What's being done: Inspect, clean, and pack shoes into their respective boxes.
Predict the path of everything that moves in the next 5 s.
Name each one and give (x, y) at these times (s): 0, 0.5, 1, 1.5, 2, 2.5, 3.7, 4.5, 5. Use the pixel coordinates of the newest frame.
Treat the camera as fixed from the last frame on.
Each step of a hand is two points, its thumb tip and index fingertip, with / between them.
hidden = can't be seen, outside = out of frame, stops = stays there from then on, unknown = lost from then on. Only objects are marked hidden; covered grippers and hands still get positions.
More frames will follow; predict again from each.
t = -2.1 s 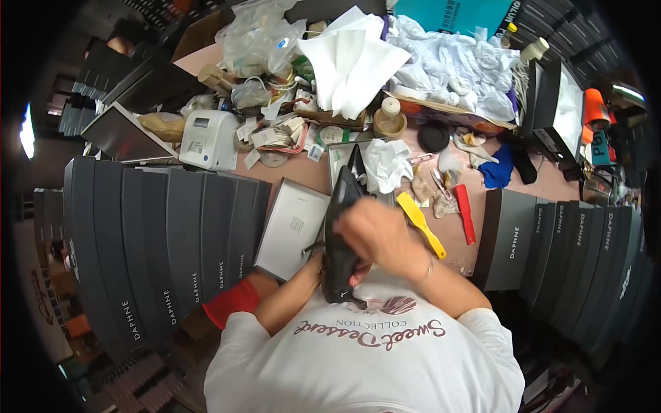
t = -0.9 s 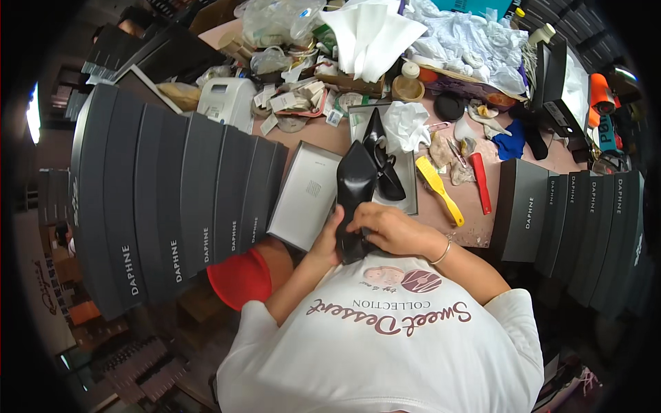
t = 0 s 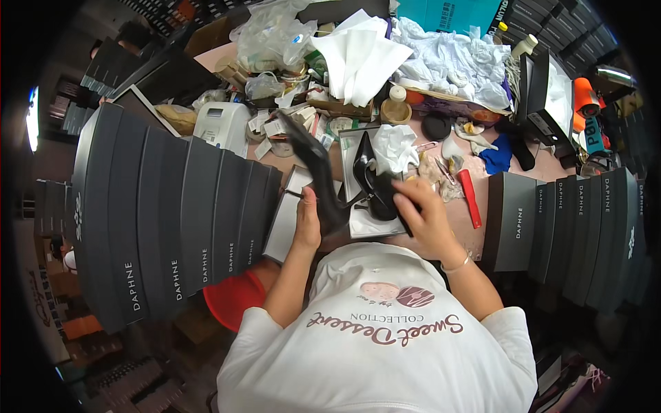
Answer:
black high-heeled shoe: (318, 176) (360, 189) (346, 204) (316, 198) (301, 209) (318, 206) (362, 183) (366, 203) (357, 209)
black high-heeled shoe: (367, 170) (367, 170) (367, 170) (367, 170) (367, 170) (367, 170) (449, 198) (451, 195) (479, 194)
black polishing mitt: (388, 190) (383, 196) (377, 201) (371, 202) (373, 206) (382, 200) (450, 199) stops
left hand: (309, 185)/(332, 179) (343, 208)/(371, 219) (358, 204)/(379, 205) (333, 199)/(350, 194) (312, 186)/(329, 180) (314, 187)/(332, 182) (355, 196)/(352, 185) (364, 202)/(389, 205) (359, 203)/(373, 198)
right hand: (391, 206)/(389, 190) (371, 225)/(357, 203) (377, 210)/(376, 187) (389, 224)/(381, 204) (383, 222)/(374, 213) (396, 219)/(387, 204) (461, 218)/(437, 200) (461, 209)/(449, 199) (426, 220)/(436, 180)

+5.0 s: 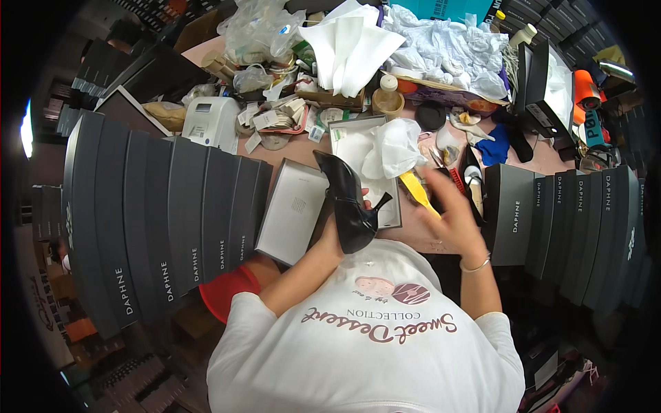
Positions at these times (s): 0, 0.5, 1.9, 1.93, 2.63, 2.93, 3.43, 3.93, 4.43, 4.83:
black high-heeled shoe: (347, 203) (351, 196) (400, 205) (403, 208) (423, 277) (443, 309) (428, 301) (432, 326) (440, 308) (444, 320)
white shoe dust bag: (395, 148) (395, 148) (368, 221) (367, 230) (359, 300) (386, 307) (430, 303) (430, 322) (441, 316) (444, 328)
left hand: (349, 198)/(364, 192) (312, 188)/(348, 183) (360, 227)/(365, 227) (347, 226)/(353, 226) (341, 264)/(342, 257) (375, 286)/(381, 280) (412, 336)/(419, 333) (418, 353)/(432, 353) (423, 357)/(437, 361) (423, 369)/(437, 371)
right hand: (418, 215)/(428, 173) (379, 261)/(388, 192) (401, 244)/(398, 221) (398, 246)/(397, 222) (441, 299)/(410, 275) (467, 316)/(436, 304) (434, 323)/(435, 306) (442, 323)/(432, 310) (430, 317)/(436, 305) (438, 328)/(445, 308)

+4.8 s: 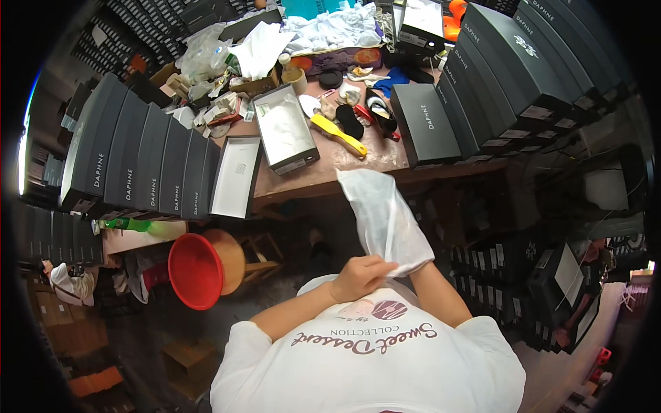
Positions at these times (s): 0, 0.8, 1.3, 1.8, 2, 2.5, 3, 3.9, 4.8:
black high-heeled shoe: (386, 220) (255, 133) (346, 147) (299, 111) (280, 147) (277, 145) stops
black high-heeled shoe: (381, 114) (381, 114) (381, 114) (381, 114) (381, 114) (381, 114) (381, 114) (381, 114) (342, 141)
white shoe dust bag: (384, 220) (257, 133) (344, 150) (298, 114) (280, 150) (278, 147) stops
white shoe dust bag: (284, 129) (285, 132) (285, 135) (232, 125) (215, 138) (276, 131) (293, 125) (319, 121) (326, 103)
left hand: (384, 278)/(398, 269) (267, 156)/(260, 147) (304, 156)/(307, 142) (204, 103)/(215, 97) (199, 115)/(208, 110) (239, 98)/(244, 100) (287, 159)/(284, 142) (310, 138)/(317, 129) (315, 111)/(319, 103)
right hand: (380, 225)/(380, 204) (318, 145)/(322, 138) (354, 148)/(341, 149) (298, 118)/(298, 119) (286, 169)/(290, 148) (288, 121)/(285, 126) (300, 120)/(293, 123) (343, 115)/(332, 117) (353, 151)/(353, 141)

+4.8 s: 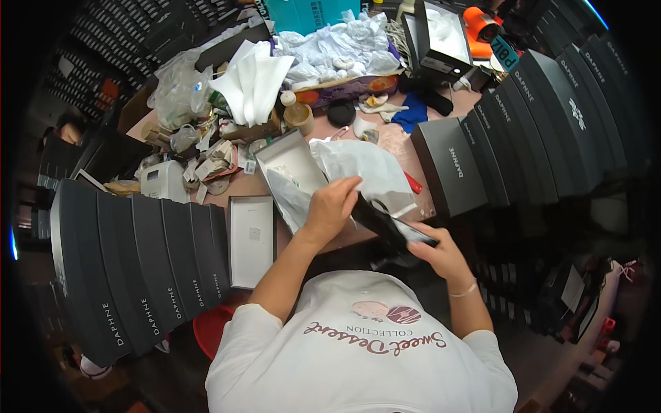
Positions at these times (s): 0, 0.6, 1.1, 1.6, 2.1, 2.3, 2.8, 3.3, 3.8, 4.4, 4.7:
black high-heeled shoe: (390, 227) (402, 248) (423, 228) (333, 220) (307, 175) (306, 186) hidden hidden hidden hidden hidden
white shoe dust bag: (364, 173) (374, 208) (427, 230) (342, 223) (304, 174) (304, 186) hidden hidden hidden hidden hidden
gray shoebox base: (295, 181) (295, 181) (295, 181) (295, 181) (295, 181) (298, 185) (295, 196) (293, 205) (318, 186) (596, 115) hidden
gray shoebox lid with logo: (252, 241) (252, 241) (252, 241) (252, 241) (252, 241) (252, 241) (280, 204) (292, 199) (308, 180) (598, 89) hidden
left hand: (355, 191)/(359, 179) (378, 236)/(378, 228) (444, 295)/(453, 285) (346, 251)/(334, 232) (296, 183)/(278, 169) (284, 213)/(267, 195) (244, 236)/(247, 220) (270, 219)/(275, 216) (281, 217)/(288, 204) (391, 258)/(396, 231) unknown
right hand: (408, 247)/(402, 227) (435, 243)/(410, 245) (434, 244)/(423, 228) (360, 277)/(349, 259) (321, 204)/(325, 174) (329, 207)/(331, 178) (327, 214)/(331, 187) (310, 201)/(323, 195) (355, 222)/(367, 173) (602, 125)/(608, 99) (348, 253)/(276, 221)

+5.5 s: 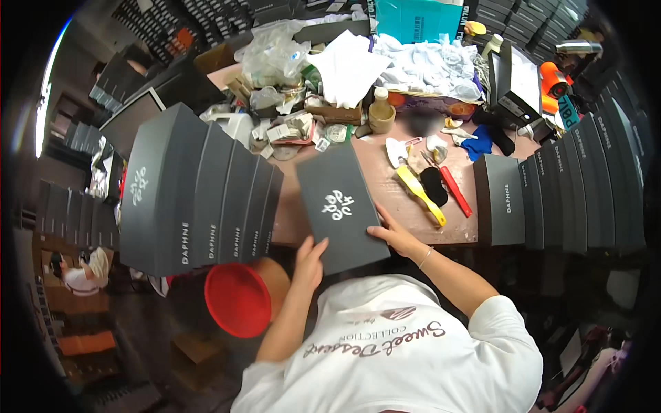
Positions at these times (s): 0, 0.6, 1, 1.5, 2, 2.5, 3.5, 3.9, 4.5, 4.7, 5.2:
gray shoebox base: (341, 211) (371, 187) stops
gray shoebox lid with logo: (339, 206) (323, 199) (305, 200) stops
cream pointed high-heeled shoe: hidden (389, 182) (380, 177) (366, 203) (353, 199) (307, 181) (295, 173) stops
cream pointed high-heeled shoe: hidden (360, 189) (360, 189) (360, 189) (360, 189) (360, 189) (344, 208) (353, 214) (335, 208) stops
white tissue paper wad: hidden hidden hidden hidden hidden hidden (341, 181) (346, 186) (366, 171) stops
white shoe toe insert: hidden hidden hidden hidden hidden hidden hidden hidden (331, 205) (341, 190) (336, 196)
left hand: (321, 242)/(318, 233) (292, 183)/(286, 176) (372, 229)/(369, 219) (341, 163)/(363, 179) (344, 194)/(365, 197) (294, 177)/(289, 172) (322, 191)/(359, 203) (332, 192)/(367, 206) (308, 196)/(345, 201) (312, 196)/(348, 201) (319, 192)/(347, 195)
right hand: (369, 230)/(372, 206) (352, 245)/(347, 225) (387, 181)/(384, 158) (360, 202)/(348, 195) (358, 188)/(362, 169) (353, 206)/(351, 198) (341, 186)/(344, 152) (351, 191)/(352, 185) (344, 214)/(341, 200) (346, 198)/(344, 187) (347, 213)/(347, 201)

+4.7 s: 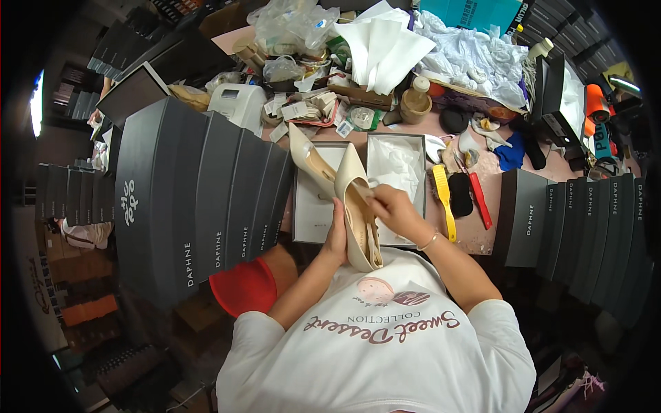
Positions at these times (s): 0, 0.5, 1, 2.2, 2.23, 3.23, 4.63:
cream pointed high-heeled shoe: (311, 161) (311, 161) (311, 161) (311, 161) (311, 161) (317, 167) (373, 205)
cream pointed high-heeled shoe: (356, 209) (360, 205) (350, 215) (332, 220) (334, 219) (381, 184) (425, 203)
white tissue paper wad: (397, 179) (397, 179) hidden (366, 197) (358, 205) hidden hidden
white shoe toe insert: (365, 193) (358, 198) (347, 199) (338, 199) (340, 198) hidden hidden
left hand: (330, 197)/(370, 203) (339, 193)/(368, 195) (328, 207)/(362, 214) (324, 209)/(357, 212) (326, 209)/(359, 213) (317, 173)/(308, 168) (337, 197)/(388, 214)
right hand: (369, 204)/(368, 190) (368, 219)/(369, 205) (371, 187)/(380, 177) (373, 202)/(373, 189) (369, 211)/(368, 197) (384, 226)/(393, 195) (441, 241)/(400, 219)

